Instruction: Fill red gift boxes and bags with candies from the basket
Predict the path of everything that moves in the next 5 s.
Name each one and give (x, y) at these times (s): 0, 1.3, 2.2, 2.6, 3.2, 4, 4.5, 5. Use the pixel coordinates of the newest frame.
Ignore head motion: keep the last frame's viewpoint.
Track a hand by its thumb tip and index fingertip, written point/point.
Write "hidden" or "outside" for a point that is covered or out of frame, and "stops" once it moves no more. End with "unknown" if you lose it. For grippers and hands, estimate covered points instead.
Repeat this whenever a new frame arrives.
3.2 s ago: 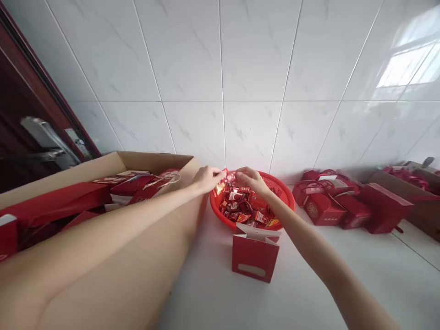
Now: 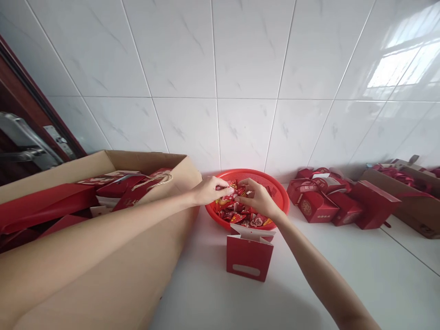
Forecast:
red gift bag with window: (249, 255) (249, 256) (249, 254) (250, 252) (260, 257) (261, 256) (260, 263) (260, 263)
bunch of red wrapped candies: (232, 192) (254, 219) (251, 227) (252, 226) (261, 228) hidden hidden hidden
left hand: (234, 190)/(223, 199) (237, 217)/(225, 225) (239, 216)/(223, 223) (241, 216)/(225, 223) (242, 215)/(228, 224) (243, 217)/(228, 223) (245, 212)/(245, 217) (248, 223)/(252, 229)
right hand: (235, 199)/(237, 187) (255, 225)/(258, 227) (251, 227)/(267, 233) (253, 230)/(261, 230) (269, 230)/(280, 237) (262, 237)/(266, 233) (264, 209)/(266, 190) (293, 198)/(299, 194)

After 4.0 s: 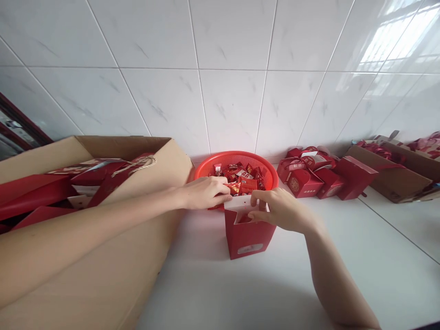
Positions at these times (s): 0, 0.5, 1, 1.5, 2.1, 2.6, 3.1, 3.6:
red gift bag with window: (249, 229) (247, 235) (247, 235) (245, 234) (237, 236) (244, 237) (241, 228) (241, 231)
red and yellow snack packet: hidden hidden (269, 170) (254, 178) (243, 184) (240, 189) (243, 196) (242, 210)
left hand: (231, 196)/(217, 203) (233, 191)/(234, 195) (236, 200)/(239, 205) (231, 205)/(236, 206) (231, 205)/(230, 205) (239, 209)/(237, 205) (233, 208)/(237, 204) (229, 209)/(237, 204)
right hand: (251, 213)/(254, 209) (251, 186)/(253, 168) (279, 173)/(284, 169) (267, 181)/(265, 175) (257, 187)/(256, 186) (251, 194)/(252, 194) (255, 200)/(248, 196) (258, 211)/(245, 212)

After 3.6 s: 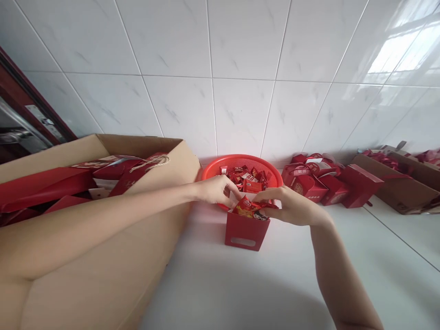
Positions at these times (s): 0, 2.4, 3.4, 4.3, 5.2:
red gift bag with window: (246, 229) (247, 229) (248, 230) (251, 221) (252, 208)
left hand: (235, 208)/(243, 204) (236, 212)/(243, 204) (237, 212)/(243, 206) (237, 208)/(241, 206) (247, 183)/(252, 172)

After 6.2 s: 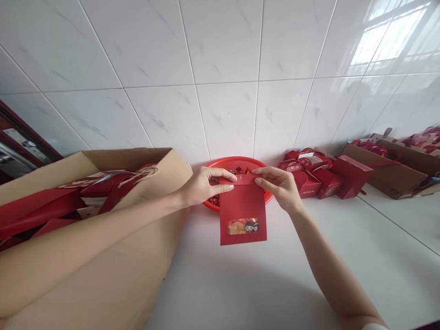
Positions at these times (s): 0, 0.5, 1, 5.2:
red gift bag with window: (243, 211) (241, 209) (241, 209) (380, 196)
right hand: (256, 180)/(253, 173) (255, 181)/(252, 174) (251, 185)/(249, 188) (291, 203)/(290, 203)

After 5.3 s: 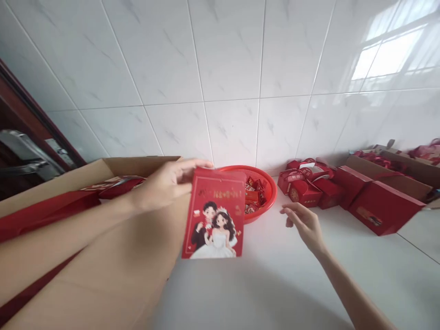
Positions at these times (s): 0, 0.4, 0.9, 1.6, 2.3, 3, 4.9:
red gift box with wedding couple picture: hidden (230, 243) (237, 257) (230, 268) (237, 238) (244, 236) (243, 239)
right hand: (285, 208)/(282, 209) (252, 214)/(248, 211) (232, 233)/(229, 212) (237, 223)/(253, 233) (237, 220)/(252, 230) (245, 203)/(248, 214) unknown

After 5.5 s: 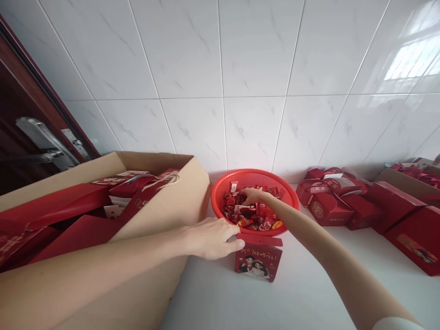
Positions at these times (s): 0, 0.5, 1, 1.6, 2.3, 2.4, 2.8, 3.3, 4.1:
bunch of red and gold wrapped candies: hidden hidden hidden (234, 189) (227, 184) (226, 183) (227, 184) (229, 188) (231, 192)
left hand: (244, 241)/(227, 245) (244, 244)/(226, 247) (245, 244)/(229, 252) (244, 198)/(241, 178) (233, 185)/(233, 182) (232, 183)/(232, 181) (233, 184)/(232, 182) (233, 188)/(232, 189) (234, 190)/(232, 193)
right hand: (238, 197)/(238, 194) (234, 204)/(235, 201) (240, 199)/(242, 202) (238, 188)/(227, 186) (241, 221)/(238, 217) (241, 210)/(243, 213) (244, 189)/(243, 190) (244, 218)/(241, 219) (243, 212)/(244, 210)

